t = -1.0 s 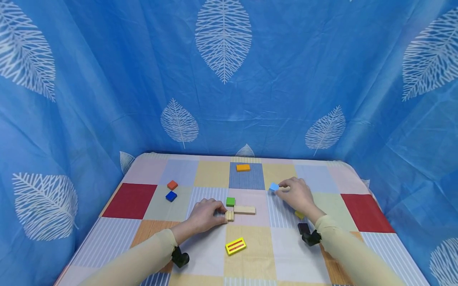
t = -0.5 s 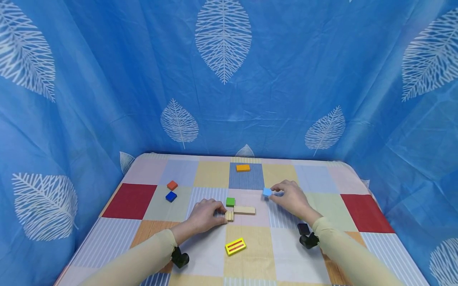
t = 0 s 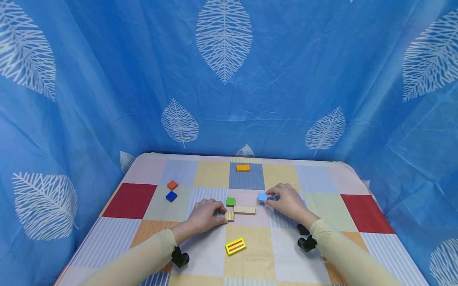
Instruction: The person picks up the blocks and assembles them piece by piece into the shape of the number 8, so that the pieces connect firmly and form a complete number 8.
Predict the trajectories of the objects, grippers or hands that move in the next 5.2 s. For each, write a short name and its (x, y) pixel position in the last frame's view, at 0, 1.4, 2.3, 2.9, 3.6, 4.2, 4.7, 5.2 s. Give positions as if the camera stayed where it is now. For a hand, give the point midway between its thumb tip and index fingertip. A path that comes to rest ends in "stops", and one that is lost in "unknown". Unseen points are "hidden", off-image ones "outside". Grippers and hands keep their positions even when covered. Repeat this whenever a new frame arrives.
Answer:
right hand: (267, 200) (263, 205) (263, 205) (263, 205) (268, 197) (277, 190) (289, 188) (302, 197)

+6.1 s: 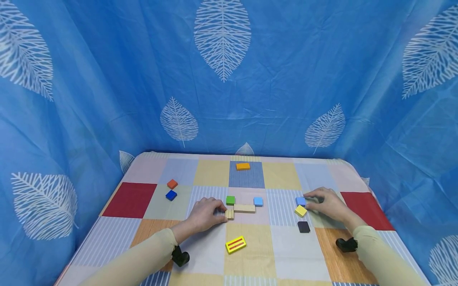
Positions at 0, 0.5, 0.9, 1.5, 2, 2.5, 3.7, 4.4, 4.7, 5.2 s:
periwinkle blue square block: (301, 201) (301, 201) (301, 201) (301, 201) (301, 199) (300, 195) (271, 208) (265, 216) (262, 217) (261, 218)
right hand: (307, 202) (306, 202) (306, 203) (306, 203) (307, 201) (306, 198) (276, 211) (270, 218) (268, 219) (266, 220)

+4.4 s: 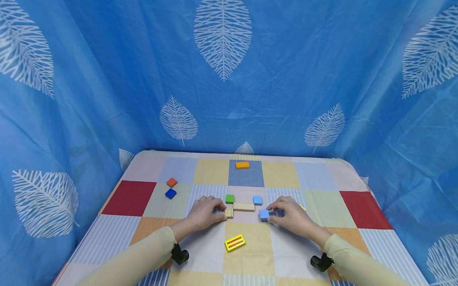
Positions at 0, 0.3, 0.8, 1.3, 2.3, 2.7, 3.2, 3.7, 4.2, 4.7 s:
right hand: (269, 216) (267, 218) (266, 219) (265, 218) (263, 217) (263, 217) (264, 217) (269, 211) (280, 202) (295, 200)

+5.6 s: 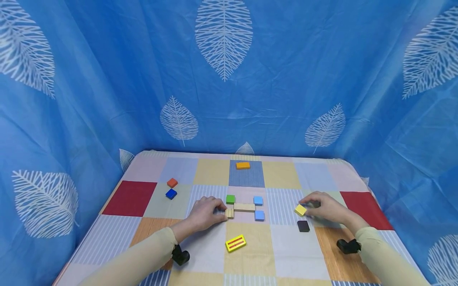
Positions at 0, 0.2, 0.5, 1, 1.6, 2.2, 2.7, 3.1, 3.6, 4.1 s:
yellow square block: (301, 210) (301, 210) (299, 210) (299, 211) (299, 211) (298, 210) (295, 206) (280, 214) (265, 228) (262, 230)
right hand: (304, 209) (304, 210) (303, 211) (304, 212) (304, 212) (304, 212) (300, 209) (286, 217) (271, 231) (267, 234)

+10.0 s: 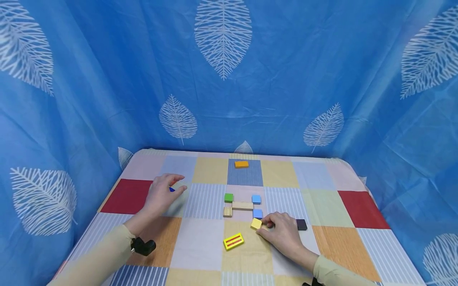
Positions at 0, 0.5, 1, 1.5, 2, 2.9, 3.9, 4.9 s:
dark blue square block: (172, 189) (172, 189) (170, 192) (170, 192) (170, 191) (170, 191) (210, 211) (229, 222)
left hand: (185, 185) (168, 190) (168, 195) (166, 197) (166, 197) (167, 197) (208, 215) (226, 227)

